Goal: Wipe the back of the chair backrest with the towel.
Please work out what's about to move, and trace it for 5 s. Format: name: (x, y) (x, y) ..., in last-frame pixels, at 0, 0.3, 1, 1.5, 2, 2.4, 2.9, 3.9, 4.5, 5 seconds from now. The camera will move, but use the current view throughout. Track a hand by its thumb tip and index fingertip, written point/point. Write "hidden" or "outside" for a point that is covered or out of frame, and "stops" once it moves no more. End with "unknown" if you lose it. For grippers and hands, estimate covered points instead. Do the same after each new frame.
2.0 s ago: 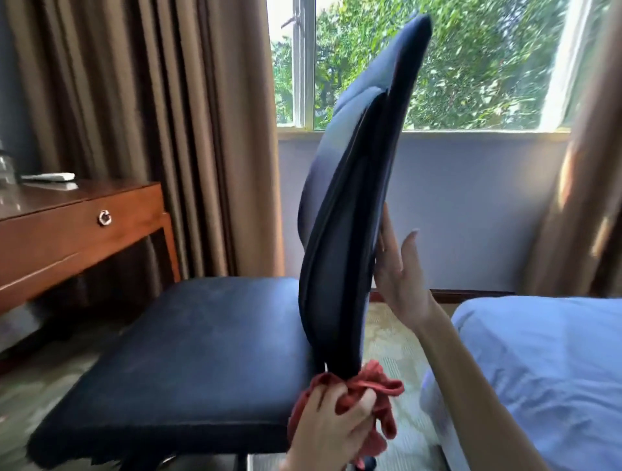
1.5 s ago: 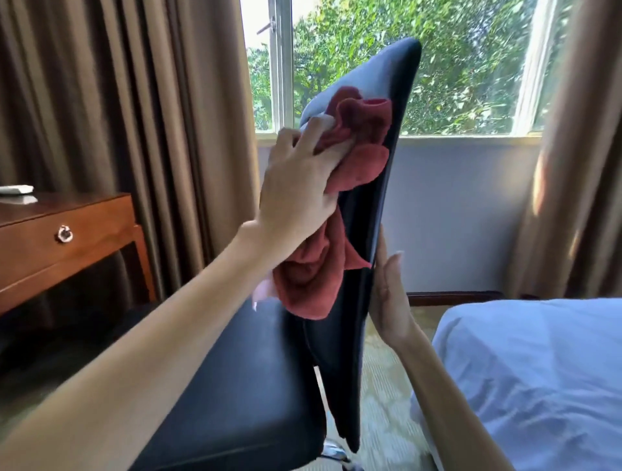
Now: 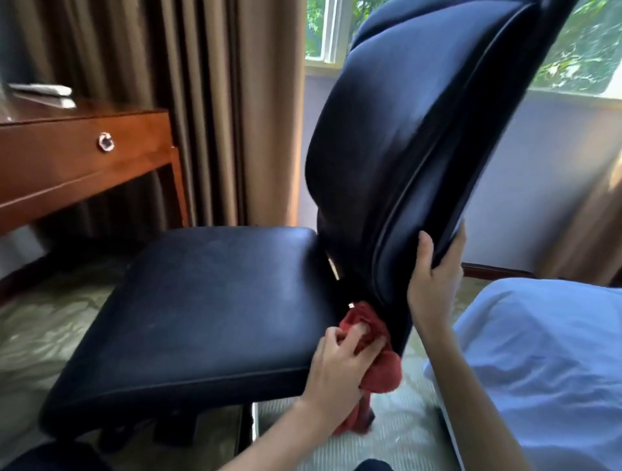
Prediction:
red towel: (367, 361) (213, 400) (289, 349) (110, 346) (301, 330) (257, 313) (228, 283) (288, 262) (149, 260) (267, 254)
left hand: (370, 371)/(385, 341) (203, 410)/(218, 374) (297, 314)/(317, 300) (94, 325)/(103, 310) (296, 295)/(312, 264) (253, 287)/(275, 269) (238, 259)/(240, 242) (297, 254)/(298, 254) (133, 250)/(133, 238) (285, 244)/(287, 223)
right hand: (429, 229)/(461, 211) (430, 233)/(458, 221) (438, 234)/(450, 229) (431, 238)/(457, 228) (324, 305)/(314, 280) (317, 297)/(336, 276) (302, 305)/(311, 309) (299, 311)/(311, 301) (302, 305)/(311, 308) (303, 310)/(306, 303)

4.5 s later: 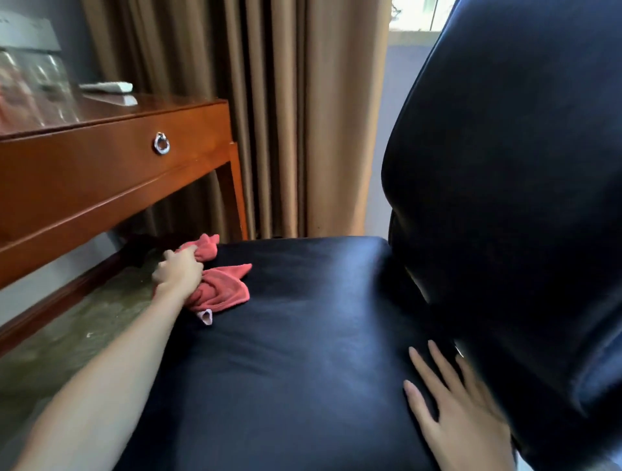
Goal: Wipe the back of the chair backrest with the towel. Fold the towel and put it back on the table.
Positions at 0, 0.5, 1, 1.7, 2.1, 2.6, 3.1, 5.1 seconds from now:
red towel: (209, 277) (342, 277) (356, 376) (261, 336) (232, 324) (293, 296) (340, 441) hidden
left hand: (192, 267)/(192, 251) (366, 266)/(368, 238) (387, 393)/(409, 359) (279, 317)/(287, 283) (243, 296)/(251, 269) (302, 279)/(317, 257) outside/(377, 427) unknown
right hand: (408, 376)/(410, 367) (408, 381)/(405, 362) (437, 386)/(444, 352) (406, 394)/(410, 368) (411, 387)/(410, 346) (409, 386)/(412, 346) (413, 392)/(418, 355) outside

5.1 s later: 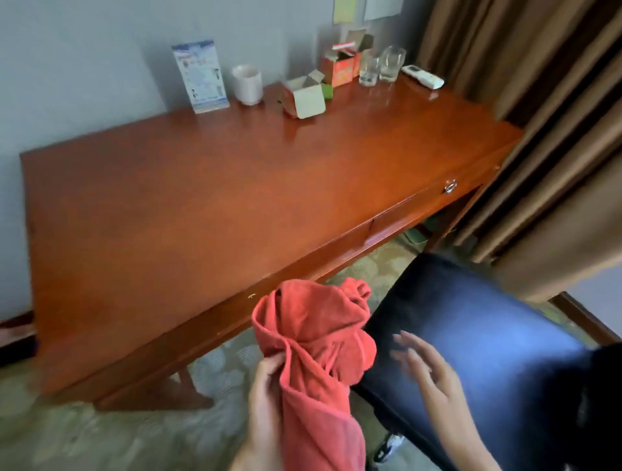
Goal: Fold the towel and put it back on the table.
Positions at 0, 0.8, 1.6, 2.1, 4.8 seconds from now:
red towel: (313, 364) (414, 312) (160, 356) outside hidden
left hand: (289, 339)/(316, 358) (233, 253)/(371, 236) unknown
right hand: (399, 351)/(394, 337) (546, 212)/(490, 183) (421, 263)/(415, 238) outside/(120, 104) unknown

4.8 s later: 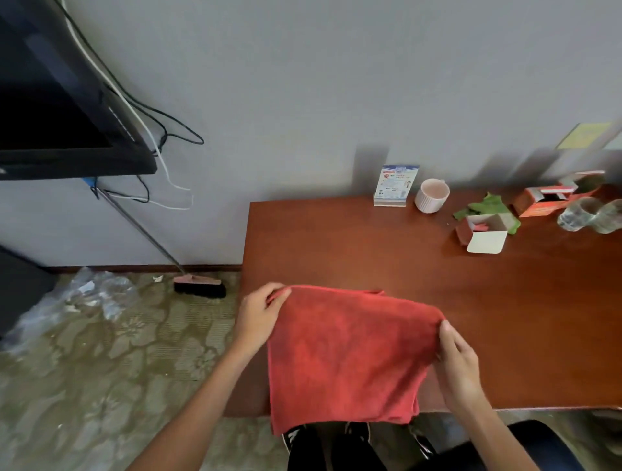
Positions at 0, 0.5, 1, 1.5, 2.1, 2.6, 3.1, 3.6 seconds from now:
red towel: hidden (340, 353) (342, 372) (331, 361) (335, 348) (360, 339) (363, 349) (299, 364)

